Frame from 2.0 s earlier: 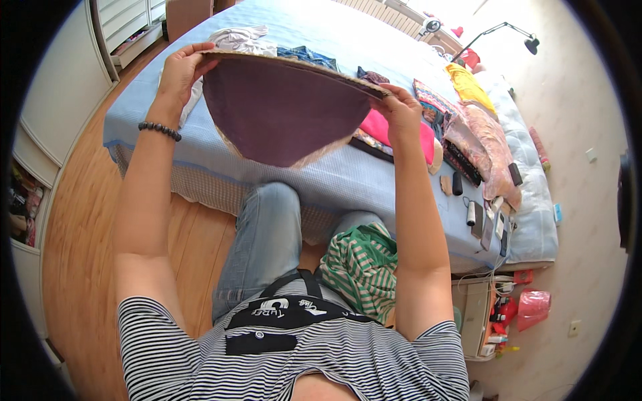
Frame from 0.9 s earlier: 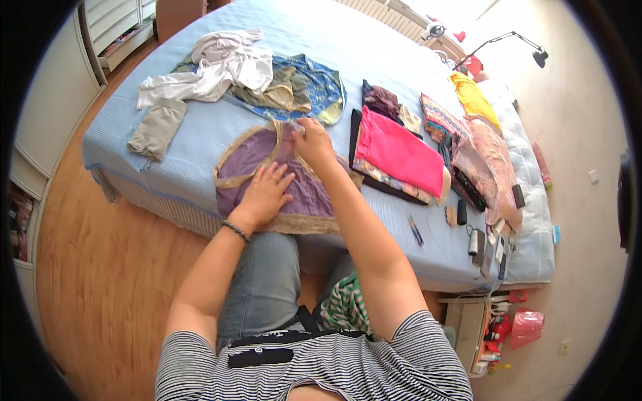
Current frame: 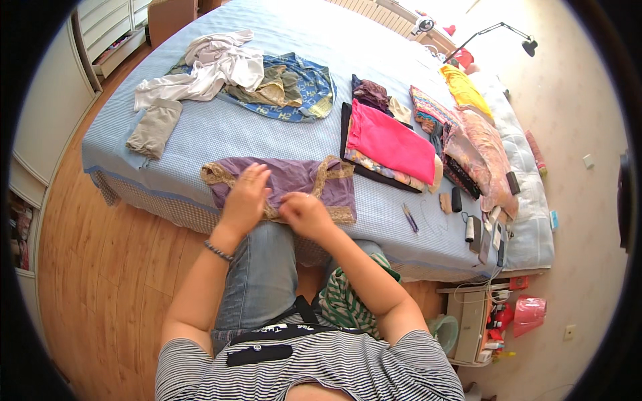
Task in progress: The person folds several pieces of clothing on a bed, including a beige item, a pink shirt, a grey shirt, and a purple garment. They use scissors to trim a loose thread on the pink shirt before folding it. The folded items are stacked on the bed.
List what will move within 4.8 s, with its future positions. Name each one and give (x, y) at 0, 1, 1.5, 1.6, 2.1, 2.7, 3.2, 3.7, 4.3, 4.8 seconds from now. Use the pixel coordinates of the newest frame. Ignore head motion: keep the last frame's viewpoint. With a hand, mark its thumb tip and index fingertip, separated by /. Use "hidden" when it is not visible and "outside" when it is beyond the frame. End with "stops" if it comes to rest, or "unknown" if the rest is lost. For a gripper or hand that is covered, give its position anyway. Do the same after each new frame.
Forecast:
purple lace-trimmed underwear: (282, 186) (288, 187) (281, 189) (281, 190) (299, 192) (317, 191) (348, 185) (333, 197) (154, 117) (161, 127)
left hand: (265, 189)/(265, 169) (294, 210)/(299, 188) (237, 173)/(230, 158) (216, 170)/(205, 156) (254, 168)/(250, 159) (275, 190)/(271, 166) (342, 194)/(344, 175) (334, 186)/(334, 188) (156, 111)/(161, 106) (164, 115)/(151, 94)
right hand: (295, 205)/(288, 197) (350, 176)/(348, 172) (280, 200)/(290, 170) (281, 203)/(295, 173) (295, 195)/(298, 183) (284, 198)/(301, 171) (355, 197)/(347, 190) (340, 202)/(344, 191) (343, 193)/(344, 189) (345, 196)/(346, 191)

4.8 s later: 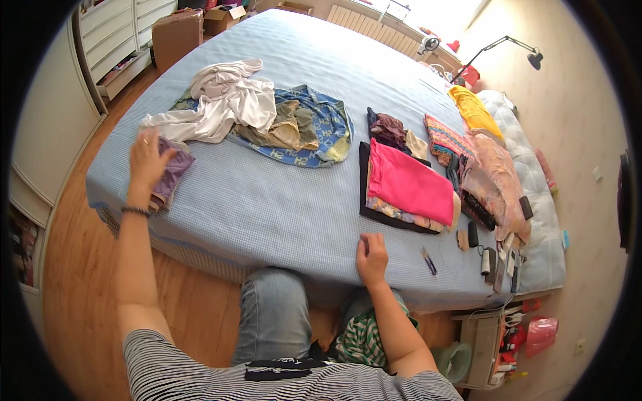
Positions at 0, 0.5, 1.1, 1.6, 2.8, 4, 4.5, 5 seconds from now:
olive green lace-trimmed underwear: (286, 127) (284, 124) (287, 243) (293, 272) (290, 277) (296, 286) (298, 260) (294, 268)
left hand: (171, 156)/(156, 131) (294, 149)/(299, 142) (233, 220)/(253, 207) (207, 245)/(221, 243) (254, 251)/(250, 233) (166, 245)/(176, 241) (123, 172)/(133, 158) (263, 192)/(265, 177)
right hand: (364, 243)/(365, 238) (362, 243)/(363, 238) (320, 253)/(338, 228) (372, 221)/(369, 237) (314, 258)/(308, 261) (392, 269)/(388, 257) (418, 244)/(418, 244) (372, 242)/(368, 246)

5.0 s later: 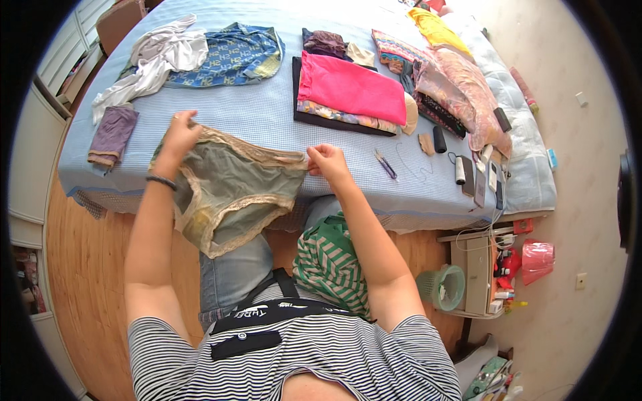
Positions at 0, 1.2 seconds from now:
small purple thread scissors: (385, 164) (307, 152)
left hand: (195, 122)/(195, 109) (284, 155)/(277, 158)
right hand: (310, 147)/(309, 153) (304, 161)/(301, 153)

